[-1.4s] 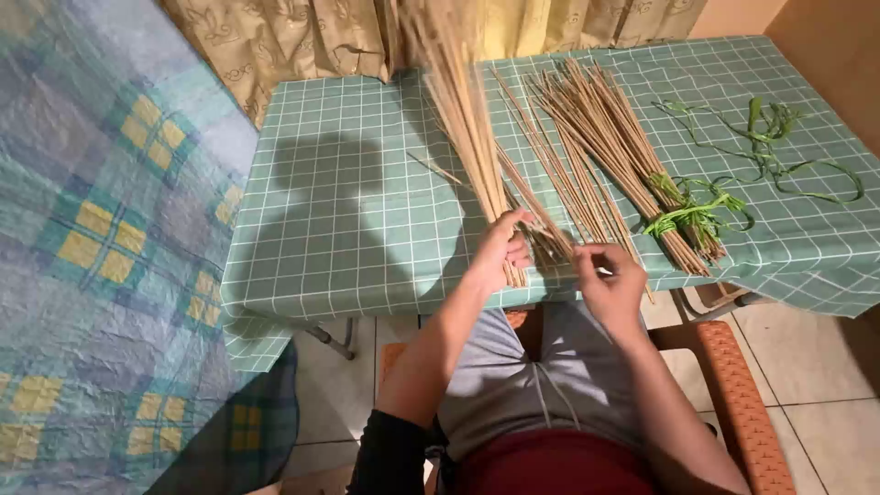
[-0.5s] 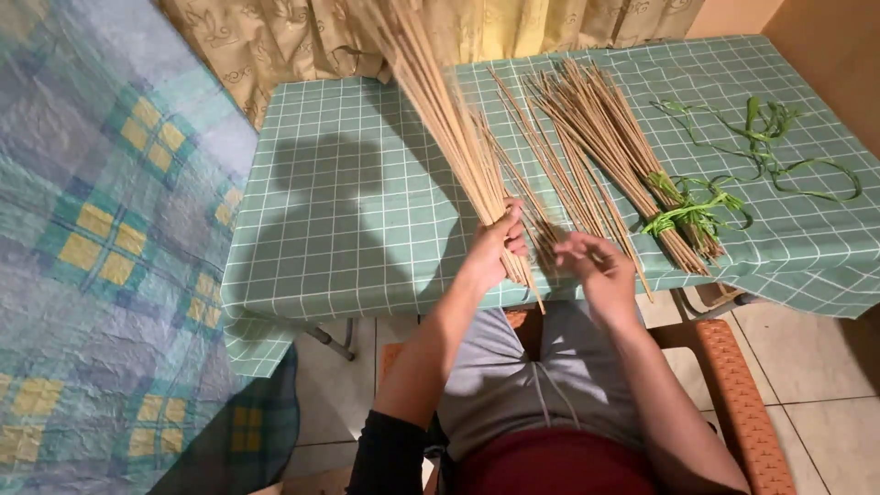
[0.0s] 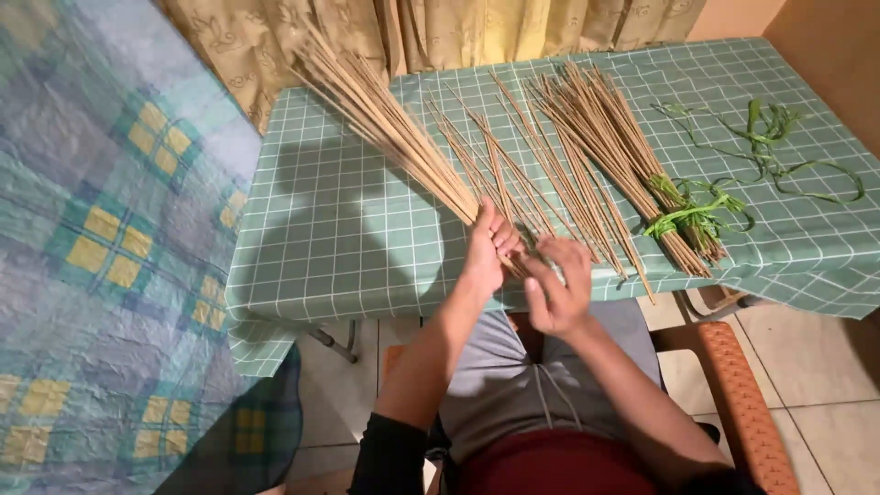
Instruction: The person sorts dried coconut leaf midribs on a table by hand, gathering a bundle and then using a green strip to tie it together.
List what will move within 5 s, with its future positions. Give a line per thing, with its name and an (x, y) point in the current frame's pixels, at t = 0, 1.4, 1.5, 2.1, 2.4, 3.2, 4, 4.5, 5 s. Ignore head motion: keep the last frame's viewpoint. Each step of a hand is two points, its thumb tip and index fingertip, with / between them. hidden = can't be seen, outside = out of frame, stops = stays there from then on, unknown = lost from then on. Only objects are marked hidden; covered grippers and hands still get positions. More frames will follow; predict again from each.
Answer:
thick bundle of dried coconut midribs: (417, 158) (425, 156) (422, 154) (445, 146) (435, 146) (445, 154) (436, 130) (449, 132) (444, 145)
green tying strip: (773, 159) (773, 159) (773, 159) (773, 159) (773, 159) (773, 159) (773, 159) (768, 157) (663, 72)
left hand: (481, 193)/(494, 230) (505, 210)/(499, 237) (506, 210)/(501, 238) (499, 200)/(511, 229) (513, 194)/(512, 226) (510, 204)/(496, 233) (507, 213)/(487, 242) (513, 221)/(497, 247) (490, 205)/(493, 242)
right hand: (530, 279)/(520, 261) (574, 248)/(579, 245) (579, 245)/(582, 244) (533, 261)/(532, 258) (517, 273)/(520, 273) (548, 246)/(550, 246) (720, 160)/(715, 154) (724, 168)/(729, 173) (677, 93)/(675, 86)

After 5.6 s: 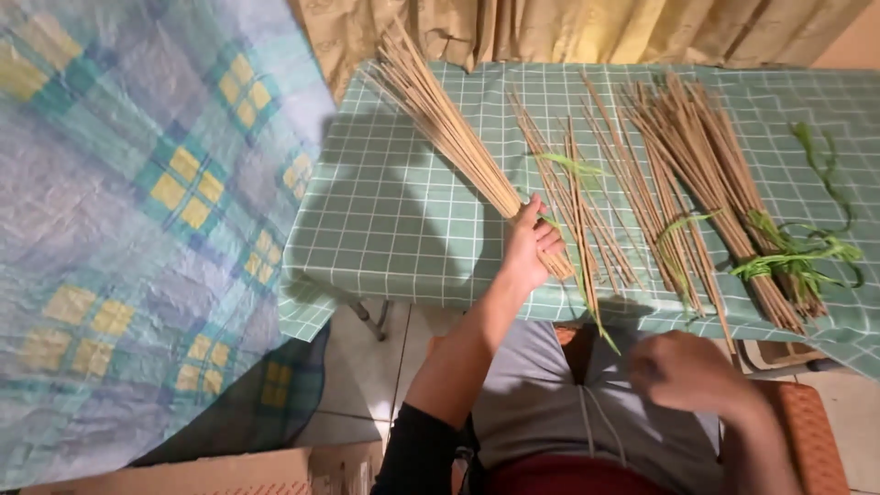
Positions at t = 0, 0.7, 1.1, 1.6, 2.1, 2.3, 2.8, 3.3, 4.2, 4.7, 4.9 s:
thick bundle of dried coconut midribs: (470, 157) (514, 140) (500, 135) (533, 137) (591, 149) (561, 143) (502, 138) (465, 183) (483, 204) (435, 153) (425, 142)
green tying strip: (577, 268) (585, 269) (586, 276) (604, 277) (641, 280) (654, 293) (613, 236) (636, 235) (634, 221) (622, 252) (651, 234)
left hand: (539, 195)/(542, 215) (575, 209)/(581, 228) (546, 194)/(557, 215) (583, 219)/(572, 235) (618, 237)/(601, 258) (602, 227)/(577, 257) (596, 212)/(583, 242) (613, 242)/(606, 254) (608, 227)/(618, 238) (595, 184)/(595, 193) (617, 220)/(618, 225)
right hand: (654, 383)/(624, 379) (583, 263)/(582, 275) (599, 336)/(588, 341) (588, 220)/(581, 215) (712, 215)/(693, 208) (701, 231)/(685, 245) (566, 292)/(596, 261) (595, 287)/(633, 261) (624, 244)/(597, 246) (604, 286)/(596, 282) (666, 239)/(673, 244)

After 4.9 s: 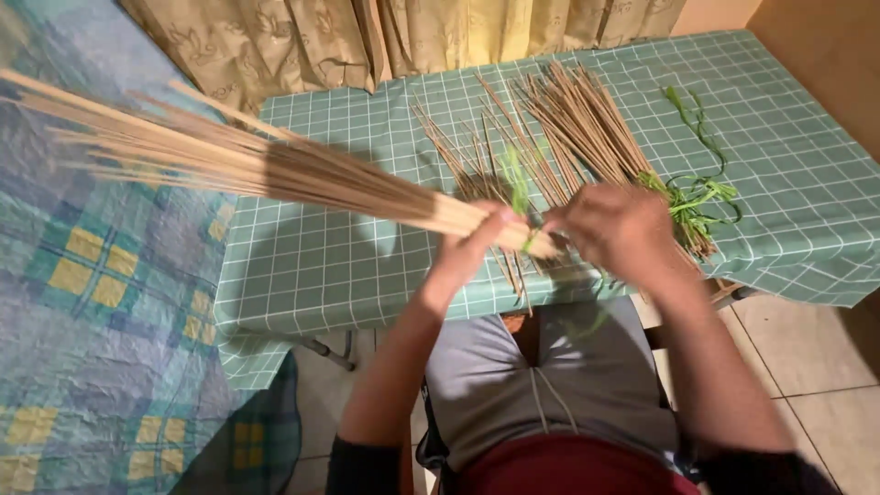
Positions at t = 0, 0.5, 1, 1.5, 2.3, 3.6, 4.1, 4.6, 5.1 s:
thick bundle of dried coconut midribs: (316, 176) (342, 208) (366, 216) (375, 214) (337, 222) (382, 218) (326, 244) (335, 231) (338, 231)
green tying strip: (524, 220) (533, 240) (552, 256) (543, 266) (527, 224) (534, 265) (504, 238) stops
left hand: (510, 210)/(515, 213) (516, 225)/(522, 230) (535, 246)/(546, 255) (524, 252)/(535, 259) (508, 209)/(510, 212) (523, 250)/(526, 262) (487, 230)/(484, 231) (499, 236)/(498, 227) (497, 236)/(491, 229)
right hand: (553, 218)/(560, 221) (575, 204)/(560, 202) (582, 212)/(574, 207) (564, 235)/(555, 237) (557, 275)/(546, 266) (572, 228)/(558, 234) (538, 268)/(533, 269) (504, 234)/(508, 236) (514, 238)/(505, 235)

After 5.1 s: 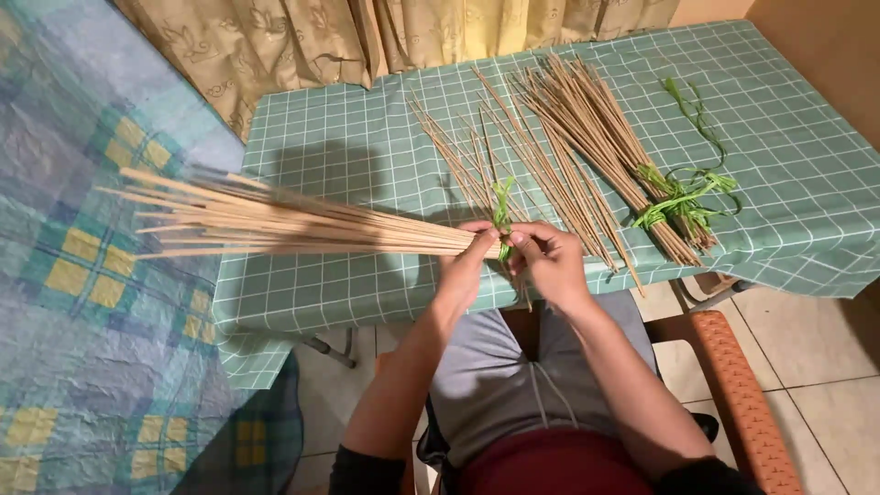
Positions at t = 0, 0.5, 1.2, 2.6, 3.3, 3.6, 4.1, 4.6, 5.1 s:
thick bundle of dried coconut midribs: (337, 228) (318, 214) (325, 227) (318, 209) (324, 214) (316, 214) (324, 207) (326, 205) (341, 205)
green tying strip: (505, 239) (511, 252) (503, 259) (511, 257) (511, 257) (510, 254) (509, 256) (517, 257) (511, 252)
left hand: (497, 231)/(491, 224) (504, 241)/(500, 237) (490, 232)/(491, 231) (512, 241)/(507, 242) (510, 240)/(504, 243) (516, 243)/(510, 245) (509, 237)/(506, 239) (510, 240)/(501, 237) (500, 228)/(491, 228)
right hand: (514, 233)/(505, 230) (503, 238)/(519, 224) (513, 247)/(496, 243) (521, 246)/(522, 238) (516, 243)/(533, 238) (523, 247)/(526, 229) (509, 250)/(525, 229) (537, 255)/(529, 237) (553, 259)/(546, 258)

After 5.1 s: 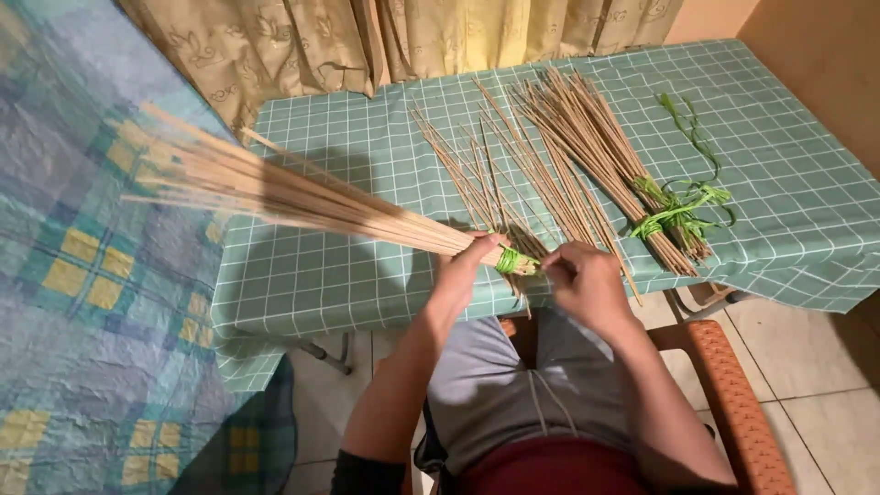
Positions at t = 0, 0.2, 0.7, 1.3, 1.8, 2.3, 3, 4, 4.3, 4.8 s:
thick bundle of dried coconut midribs: (344, 210) (352, 204) (387, 198) (615, 129) (609, 150) (617, 156) stops
green tying strip: (510, 260) (514, 266) (526, 288) (649, 191) (661, 206) (672, 221) stops
thin bunch of dried coconut midribs: hidden hidden hidden hidden hidden hidden (537, 177) (485, 157) (449, 170) (444, 167)
left hand: (500, 235)/(491, 236) (507, 238)/(507, 239) (524, 257)/(517, 244) (484, 205)/(486, 200) (481, 206)/(484, 206) (481, 213)/(484, 208) (480, 214)/(485, 208) (493, 186)/(516, 198) (461, 202)/(475, 213) (450, 201)/(477, 218)
right hand: (552, 267)/(545, 266) (559, 275)/(546, 268) (496, 289)/(502, 228) (664, 201)/(668, 170) (659, 206)/(664, 189) (575, 242)/(596, 239) (593, 268)/(598, 253) (568, 224)/(546, 230) (590, 239)/(617, 229) (607, 249)/(617, 250)

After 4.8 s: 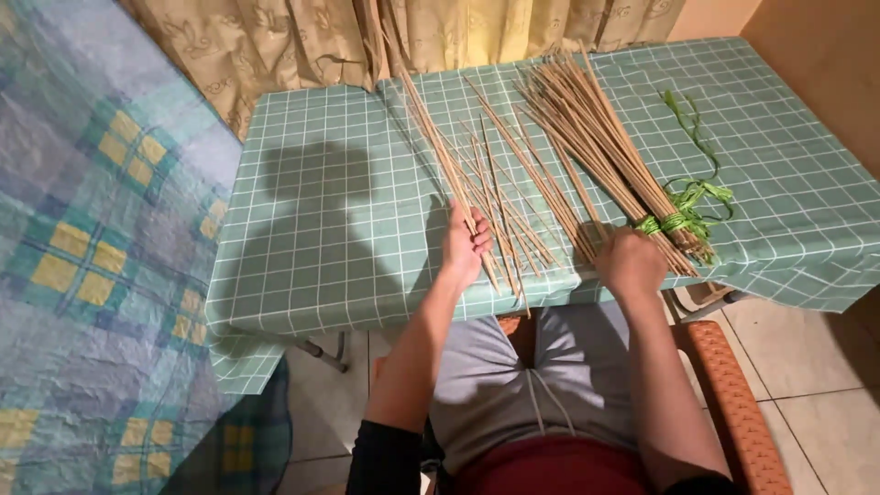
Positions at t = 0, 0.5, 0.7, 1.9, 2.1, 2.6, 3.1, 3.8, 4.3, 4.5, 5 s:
thin bunch of dried coconut midribs: (444, 165) (452, 173) (458, 173) (451, 168) (447, 180) (450, 161) (444, 164) (433, 171) (429, 171) (435, 180) (462, 159)
loose pile of dried coconut midribs: (550, 190) (550, 190) (550, 190) (550, 190) (550, 190) (550, 190) (535, 171) (526, 187) stops
left hand: (450, 199)/(478, 217) (469, 199)/(482, 215) (474, 197)/(488, 212) (475, 189)/(490, 196) (465, 190)/(481, 198) (467, 205)/(494, 214) (473, 205)/(488, 218) (469, 206)/(479, 218) (482, 209)/(477, 218) (485, 210)/(477, 222) (484, 207)/(507, 215)
right hand: (607, 249)/(616, 250) (634, 256)/(637, 255) (613, 261)/(615, 258) (555, 318)/(554, 301) (554, 304)/(553, 298) (552, 257)/(559, 257) (546, 230)/(554, 204) (566, 216)/(573, 214) (558, 229)/(569, 230) (563, 247)/(575, 247) (511, 264)/(514, 262)

